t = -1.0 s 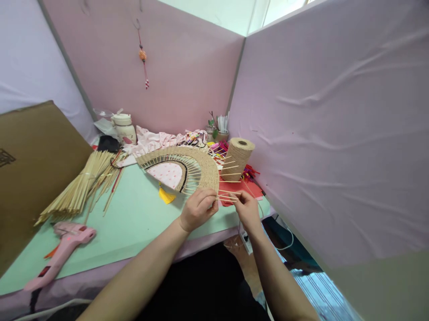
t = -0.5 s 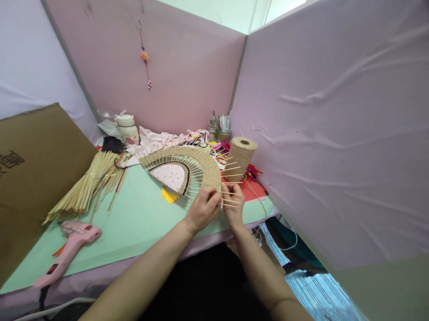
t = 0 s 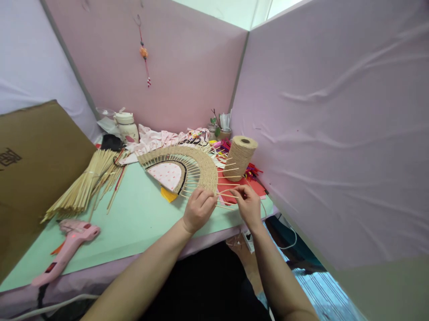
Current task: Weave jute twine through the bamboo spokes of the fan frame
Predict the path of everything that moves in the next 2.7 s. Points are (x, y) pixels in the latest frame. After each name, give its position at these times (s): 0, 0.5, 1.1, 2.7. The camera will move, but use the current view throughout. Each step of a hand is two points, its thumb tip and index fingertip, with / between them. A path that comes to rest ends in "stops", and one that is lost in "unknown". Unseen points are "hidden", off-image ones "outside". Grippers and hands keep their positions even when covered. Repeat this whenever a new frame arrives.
woven fan frame with bamboo spokes: (188, 169) (188, 169) (186, 171) (159, 180)
jute twine strand: (231, 189) (236, 182) (222, 180) (211, 190)
left hand: (216, 198)/(217, 203) (215, 199)/(217, 204) (213, 207)/(219, 208) (193, 209)/(176, 183)
right hand: (231, 189)/(233, 192) (239, 180)/(238, 183) (221, 175)/(221, 178) (218, 190)/(217, 190)

